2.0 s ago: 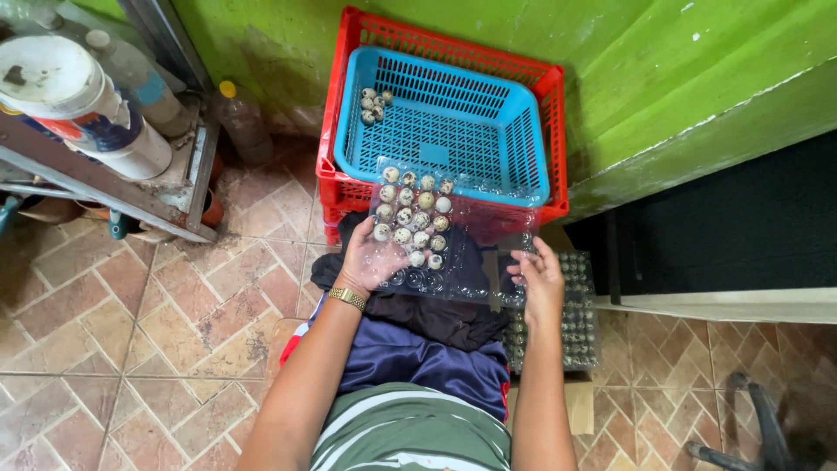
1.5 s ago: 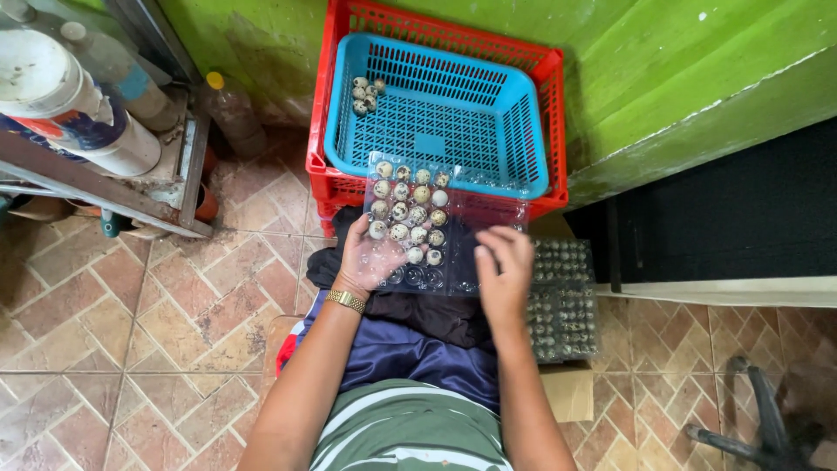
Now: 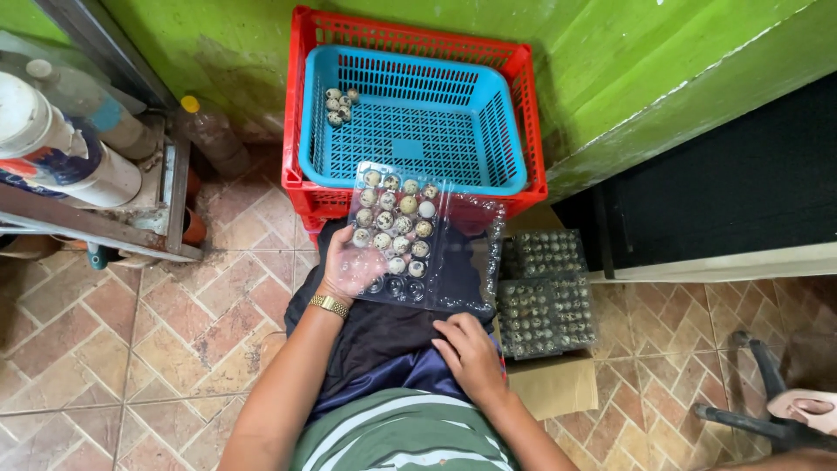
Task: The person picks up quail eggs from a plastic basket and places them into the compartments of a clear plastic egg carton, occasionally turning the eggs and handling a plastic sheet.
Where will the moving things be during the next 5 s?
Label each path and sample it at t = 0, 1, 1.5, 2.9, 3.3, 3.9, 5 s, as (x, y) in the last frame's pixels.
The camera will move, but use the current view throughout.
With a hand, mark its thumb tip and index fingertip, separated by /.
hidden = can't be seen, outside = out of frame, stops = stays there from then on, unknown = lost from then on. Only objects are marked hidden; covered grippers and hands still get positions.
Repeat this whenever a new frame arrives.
speckled quail egg: (345, 114) (345, 114) (345, 114) (351, 107) (359, 104) (423, 225) (372, 264)
left hand: (352, 226)/(384, 226) (352, 233)/(378, 237) (349, 219)/(383, 217) (379, 234)/(404, 228) (371, 229)/(403, 219) (363, 236)/(382, 235) (353, 228)/(379, 232)
right hand: (431, 340)/(433, 323) (510, 267)/(515, 254) (516, 250)/(517, 235) (354, 115)/(351, 106) (362, 113)/(360, 107) (432, 229)/(429, 211) (375, 275)/(376, 255)

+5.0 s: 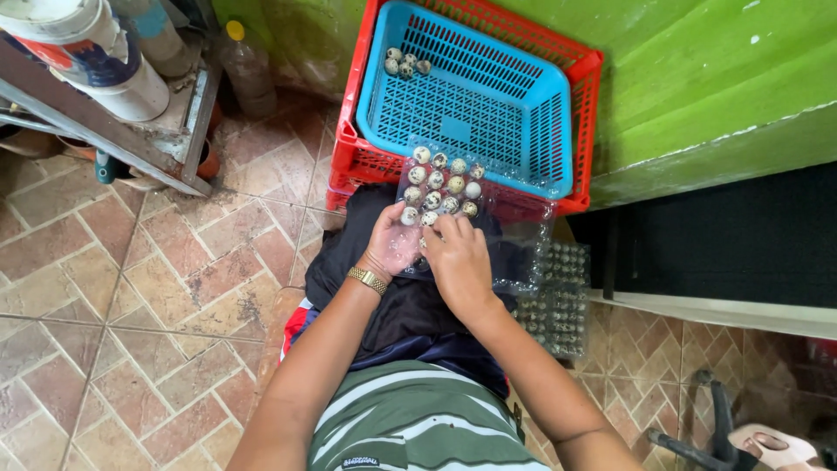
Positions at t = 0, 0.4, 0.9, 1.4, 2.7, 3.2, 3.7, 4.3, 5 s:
clear plastic egg carton: (473, 217) (474, 215) (471, 216) (473, 217) (466, 217) (457, 236) (457, 245) (454, 245) (456, 229)
speckled quail egg: (426, 239) (425, 239) (424, 238) (426, 240) (420, 235) (414, 252) (412, 267) (409, 267) (413, 250)
left hand: (404, 200)/(429, 209) (405, 199)/(427, 207) (405, 193)/(429, 200) (405, 195)/(429, 202) (401, 194)/(425, 196) (397, 228)/(416, 222) (392, 245)/(406, 245) (389, 246)/(403, 246) (392, 227)/(408, 227)
right hand: (420, 251)/(425, 231) (422, 250)/(426, 228) (431, 267)/(432, 245) (438, 265)/(440, 240) (468, 259)/(470, 232) (434, 89)/(425, 75) (418, 77)/(413, 65) (408, 70)/(408, 68) (420, 73)/(417, 66)

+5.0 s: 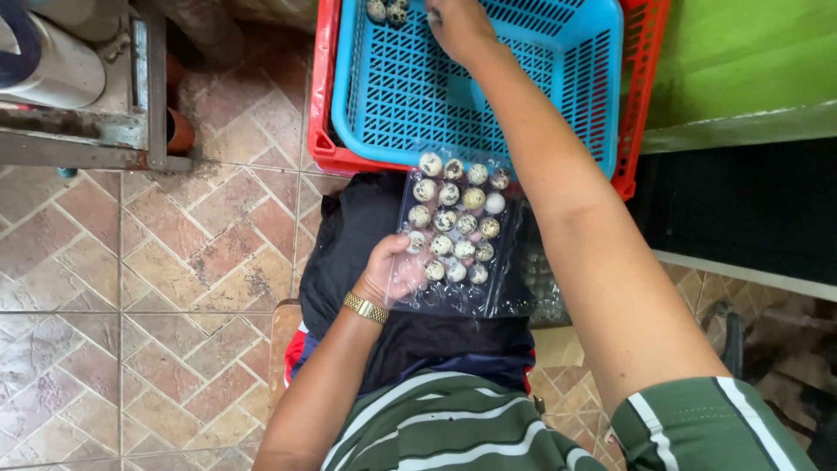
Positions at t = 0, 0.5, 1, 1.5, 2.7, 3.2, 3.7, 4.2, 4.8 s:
clear plastic egg carton: (484, 237) (490, 250) (497, 257) (501, 258) (497, 261) (497, 245) (496, 269) (497, 261) (507, 278)
speckled quail egg: (435, 270) (437, 279) (440, 283) hidden hidden hidden (439, 296) (444, 291) (457, 309)
speckled quail egg: (433, 16) (532, 162) (467, 336) (412, 325) (413, 285) (413, 272) (412, 290) (417, 287) (430, 304)
speckled quail egg: (396, 14) (396, 14) (396, 14) (396, 14) (396, 14) (396, 14) (396, 14) (396, 14) (413, 44)
left hand: (408, 239)/(427, 236) (412, 240)/(429, 241) (413, 243)/(430, 246) (414, 242)/(437, 249) (409, 243)/(438, 249) (409, 233)/(434, 237) (418, 253)/(437, 253) (421, 257)/(439, 256) (435, 278)/(440, 286)
right hand: (430, 17)/(425, 7) (522, 164)/(534, 153) (462, 341)/(466, 324) (410, 328)/(409, 316) (426, 346)/(423, 314) (420, 346)/(415, 313) (457, 321)/(458, 289) (486, 150)/(469, 134) (423, 51)/(415, 39)

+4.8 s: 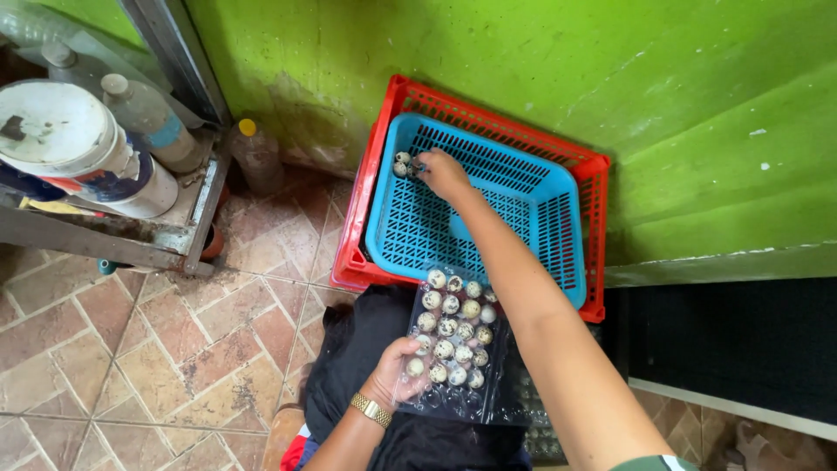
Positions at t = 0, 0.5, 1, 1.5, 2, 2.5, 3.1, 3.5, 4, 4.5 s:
clear plastic egg carton: (481, 345) (480, 347) (477, 346) (476, 322) (479, 328) (483, 333) (485, 334) (482, 330) (479, 335) (490, 345)
speckled quail egg: (438, 373) (436, 377) (431, 373) (428, 350) (428, 353) (432, 358) (433, 359) (431, 356) (432, 360) (444, 373)
speckled quail egg: (415, 366) (413, 371) (407, 367) (404, 344) (406, 347) (408, 352) (409, 353) (407, 351) (409, 354) (420, 366)
speckled quail egg: (413, 170) (414, 177) (431, 180) (537, 334) (494, 402) (474, 399) (466, 387) (465, 385) (466, 389) (477, 401)
left hand: (420, 343)/(424, 350) (419, 348)/(429, 356) (412, 342)/(419, 351) (403, 317)/(413, 317) (405, 320)/(418, 321) (411, 322)/(425, 323) (410, 323)/(427, 323) (409, 322)/(424, 322) (408, 328)/(421, 329) (425, 345)/(441, 343)
right hand: (420, 173)/(415, 166) (415, 180)/(412, 174) (425, 190)/(426, 183) (543, 335)/(535, 314) (491, 412)/(501, 393) (471, 408)/(477, 390) (483, 422)/(483, 396) (485, 423)/(483, 397) (513, 271)/(510, 252) (426, 176)/(420, 169)

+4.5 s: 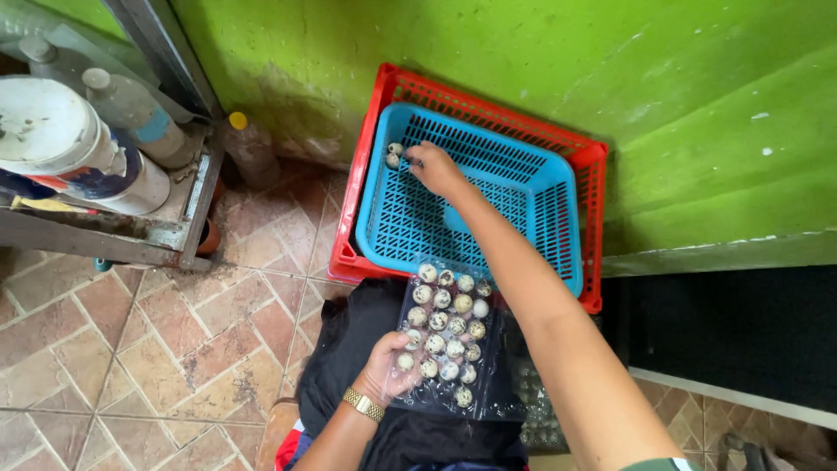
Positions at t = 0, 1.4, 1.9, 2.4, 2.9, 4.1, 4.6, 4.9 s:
speckled quail egg: (412, 156) (414, 168) (513, 284) (500, 404) (457, 417) (450, 391) stops
right hand: (411, 168)/(405, 160) (411, 175)/(408, 165) (523, 283)/(516, 266) (500, 411)/(506, 384) (452, 419)/(451, 407) (462, 431)/(458, 406) (479, 410)/(476, 383) (497, 283)/(490, 263)

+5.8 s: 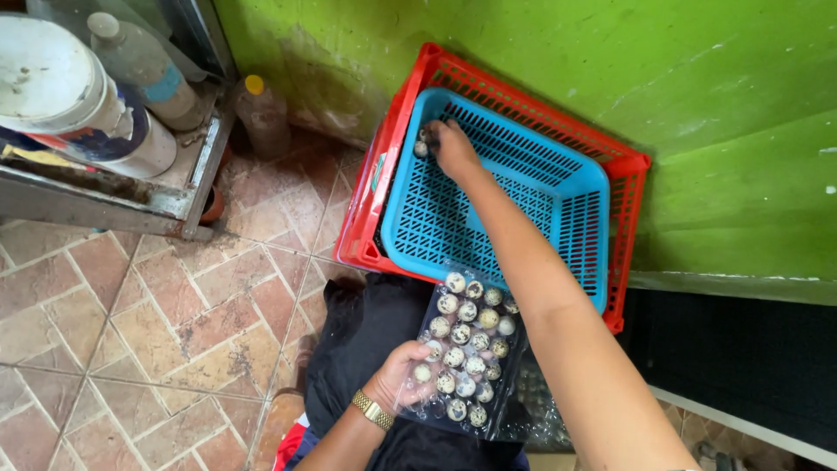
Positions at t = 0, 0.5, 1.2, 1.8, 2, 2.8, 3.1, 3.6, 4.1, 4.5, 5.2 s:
clear plastic egg carton: (494, 357) (496, 353) (501, 356) (498, 353) (498, 356) (491, 342) (490, 334) (488, 332) (490, 335) stops
speckled quail egg: (446, 383) (448, 380) (449, 384) (444, 378) (441, 384) (434, 366) (433, 359) (432, 359) (433, 361) (437, 370) (436, 363)
speckled quail egg: (422, 373) (424, 369) (425, 374) (419, 369) (415, 376) (409, 360) (408, 352) (406, 351) (408, 353) stops
speckled quail egg: (477, 415) (478, 412) (481, 418) (482, 415) (478, 420) hidden hidden (466, 393) hidden hidden (470, 399)
speckled quail egg: (456, 409) (458, 406) (460, 411) (459, 408) (455, 414) hidden hidden (446, 386) hidden hidden (450, 392)
speckled quail egg: (421, 149) (421, 149) (442, 149) (542, 291) (550, 406) outside outside (427, 393) (429, 398) (433, 409) (431, 400)
left hand: (430, 350)/(437, 356) (432, 348)/(438, 354) (433, 350)/(442, 355) (423, 339)/(437, 339) (418, 344)/(435, 344) (408, 329)/(428, 332) (407, 325)/(424, 326) (407, 321)/(424, 324) (412, 326)/(426, 328) stops
right hand: (434, 146)/(425, 130) (423, 140)/(424, 138) (440, 144)/(447, 143) (538, 279)/(539, 252) (540, 386)/(543, 351) (438, 458)/(451, 442) (436, 450)/(444, 432) (449, 467)/(448, 442) (449, 451)/(449, 419) (450, 450)/(450, 419) outside/(448, 454)

